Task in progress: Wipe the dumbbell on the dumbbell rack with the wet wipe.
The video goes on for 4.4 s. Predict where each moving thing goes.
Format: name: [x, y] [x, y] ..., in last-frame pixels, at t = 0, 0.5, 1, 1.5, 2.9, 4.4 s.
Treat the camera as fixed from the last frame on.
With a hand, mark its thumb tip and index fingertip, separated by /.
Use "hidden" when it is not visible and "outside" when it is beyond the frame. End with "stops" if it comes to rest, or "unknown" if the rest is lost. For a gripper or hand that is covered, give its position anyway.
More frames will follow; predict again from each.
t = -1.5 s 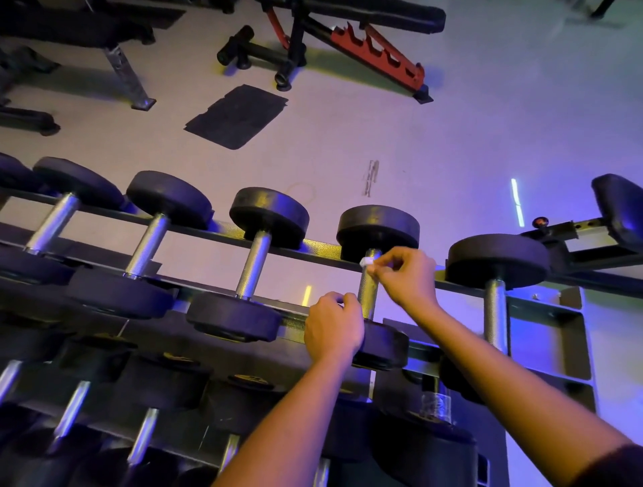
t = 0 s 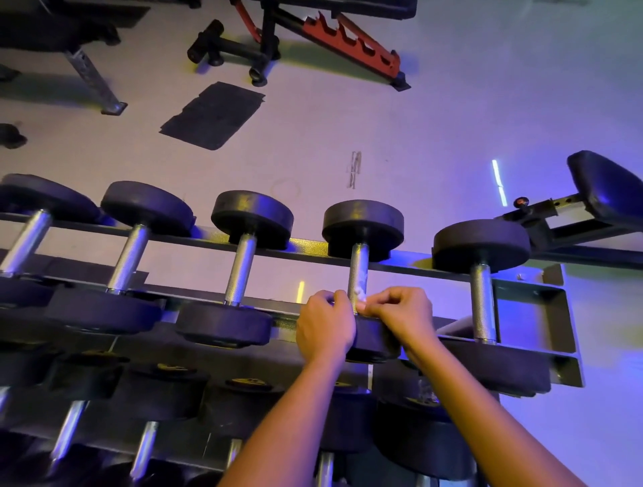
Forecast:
crumpled white wet wipe: [360, 298] [362, 245] [360, 245] [357, 297] [363, 299] [505, 311]
left hand: [334, 287]/[340, 299] [334, 289]/[345, 306] [335, 289]/[344, 302] [337, 289]/[343, 302] [336, 289]/[345, 304] [458, 311]/[459, 320]
right hand: [356, 304]/[365, 306] [359, 246]/[367, 246] [362, 244]/[363, 247] [364, 299]/[365, 305] [357, 302]/[367, 307] [497, 306]/[512, 322]

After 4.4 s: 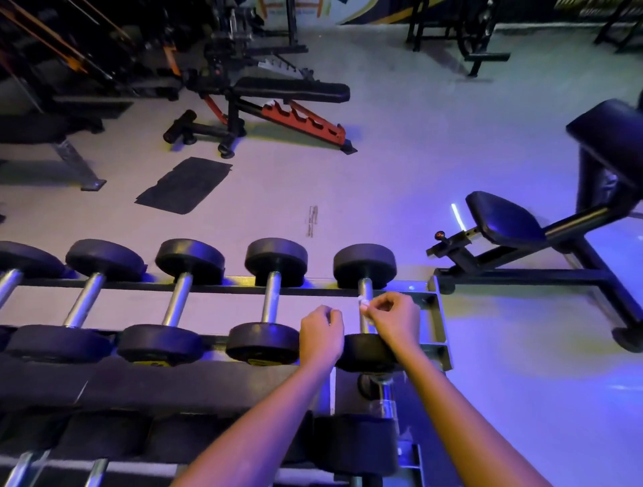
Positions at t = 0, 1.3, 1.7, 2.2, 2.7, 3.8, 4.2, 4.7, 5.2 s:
crumpled white wet wipe: [365, 305] [365, 285] [370, 323] [372, 302] [371, 278] [366, 286] [372, 315] [367, 277] [374, 290]
left hand: [332, 309]/[338, 317] [344, 306]/[353, 317] [345, 308]/[354, 319] [345, 308]/[353, 319] [346, 309]/[355, 321] stops
right hand: [360, 303]/[369, 312] [370, 289]/[370, 289] [371, 327]/[374, 326] [369, 309]/[376, 307] [370, 286]/[376, 283] [363, 286]/[369, 291] [365, 316]/[378, 321] [367, 277]/[372, 280] [371, 292]/[379, 299]

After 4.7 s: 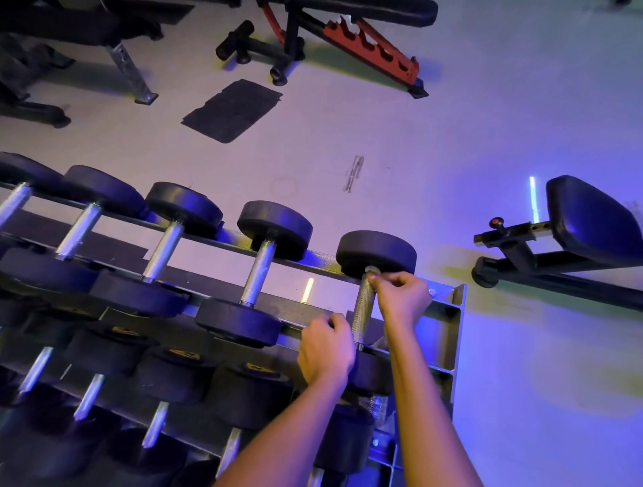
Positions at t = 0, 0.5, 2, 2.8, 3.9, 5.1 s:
crumpled white wet wipe: [373, 273] [375, 292] [370, 288] [365, 285] [371, 280] [391, 385]
left hand: [332, 311]/[342, 326] [332, 313]/[343, 330] [332, 314]/[343, 328] [331, 313]/[343, 327] [331, 314]/[344, 330] [323, 398]/[325, 391]
right hand: [372, 273]/[378, 277] [372, 293]/[377, 306] [367, 285]/[373, 299] [361, 287]/[368, 298] [367, 281]/[374, 288] [381, 404]/[398, 395]

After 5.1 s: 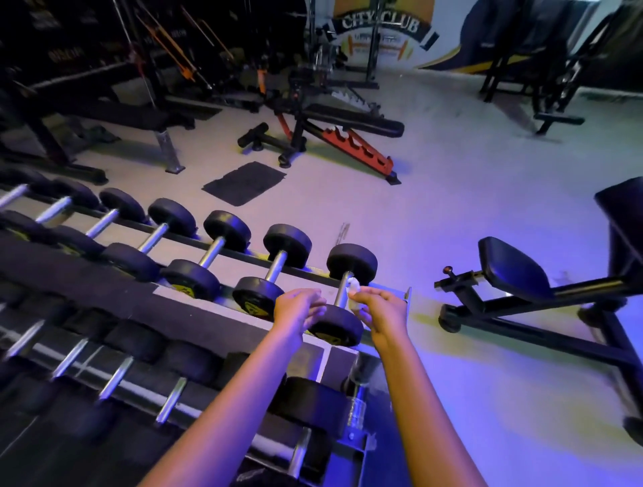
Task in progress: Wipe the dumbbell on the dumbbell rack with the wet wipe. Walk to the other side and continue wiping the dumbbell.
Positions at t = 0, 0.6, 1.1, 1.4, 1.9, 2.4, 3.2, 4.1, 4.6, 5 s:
crumpled white wet wipe: [353, 286] [264, 363] outside outside outside outside outside outside outside outside
left hand: [319, 296]/[320, 295] [190, 382]/[199, 382] outside outside outside outside outside outside outside outside
right hand: [348, 296]/[356, 292] [257, 368]/[267, 358] outside outside outside outside outside outside outside outside

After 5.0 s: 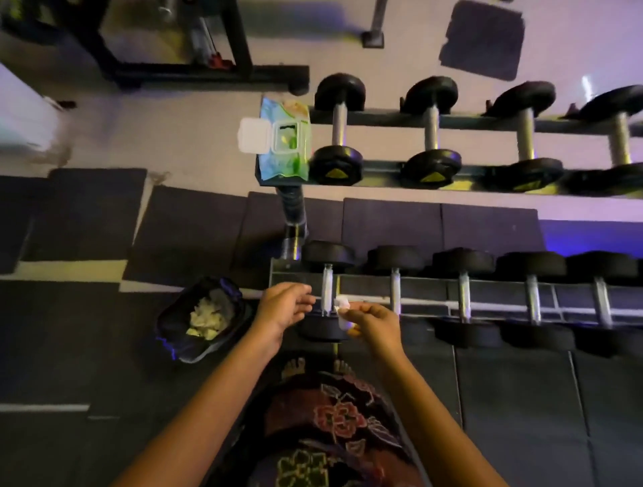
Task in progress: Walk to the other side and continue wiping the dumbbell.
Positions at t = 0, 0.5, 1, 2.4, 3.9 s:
crumpled white wet wipe: [343, 309] [331, 297] [327, 288] [328, 298] [323, 301]
left hand: [306, 288]/[313, 292] [315, 299]/[315, 296] [308, 298]/[312, 303] [309, 302]/[315, 305] [310, 302]/[316, 310]
right hand: [341, 311]/[343, 314] [332, 300]/[335, 300] [331, 292]/[330, 288] [327, 302]/[332, 299] [327, 301]/[329, 303]

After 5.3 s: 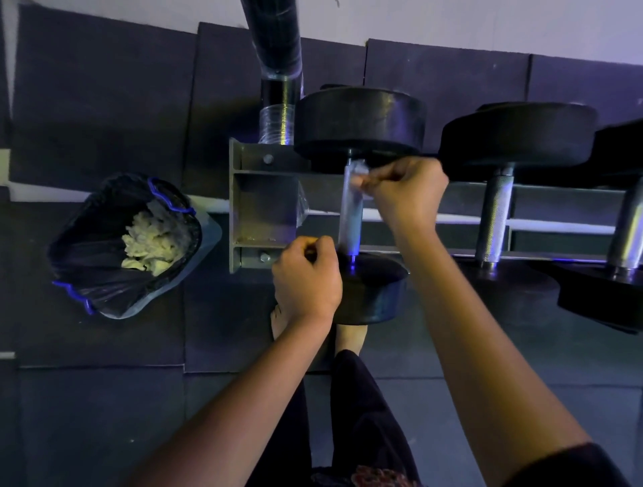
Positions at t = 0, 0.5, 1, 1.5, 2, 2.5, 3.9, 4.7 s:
crumpled white wet wipe: [360, 174] [358, 171] [360, 166] [359, 171] [350, 225] [351, 245] [360, 180] [446, 224]
left hand: [320, 238]/[331, 259] [317, 239]/[328, 257] [315, 239]/[327, 256] [315, 241]/[328, 261] [315, 238]/[327, 254] [315, 238]/[327, 252] [311, 237]/[326, 254] [437, 219]/[434, 239]
right hand: [351, 179]/[363, 177] [350, 171]/[363, 172] [348, 173]/[364, 171] [358, 170]/[363, 175] [351, 227]/[363, 234] [353, 247]/[362, 248] [354, 180]/[364, 184] [450, 226]/[463, 235]

